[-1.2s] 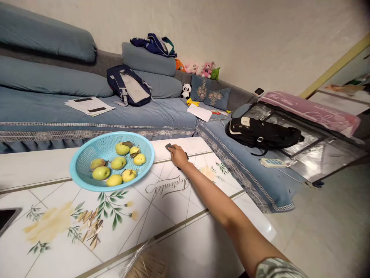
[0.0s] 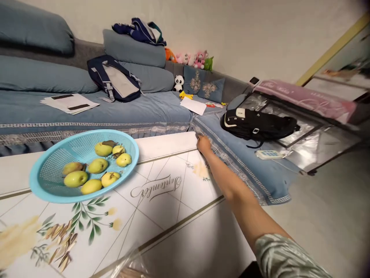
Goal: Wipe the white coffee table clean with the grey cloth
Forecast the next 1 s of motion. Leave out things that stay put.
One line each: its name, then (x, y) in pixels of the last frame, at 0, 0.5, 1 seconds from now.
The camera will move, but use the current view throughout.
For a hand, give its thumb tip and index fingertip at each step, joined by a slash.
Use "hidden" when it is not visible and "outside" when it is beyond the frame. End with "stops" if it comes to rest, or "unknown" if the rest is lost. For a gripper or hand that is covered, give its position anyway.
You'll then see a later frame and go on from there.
small grey cloth: (198, 137) (228, 177) (203, 161)
right hand: (199, 139)/(198, 136) (229, 179)/(223, 169) (200, 171)/(193, 163)

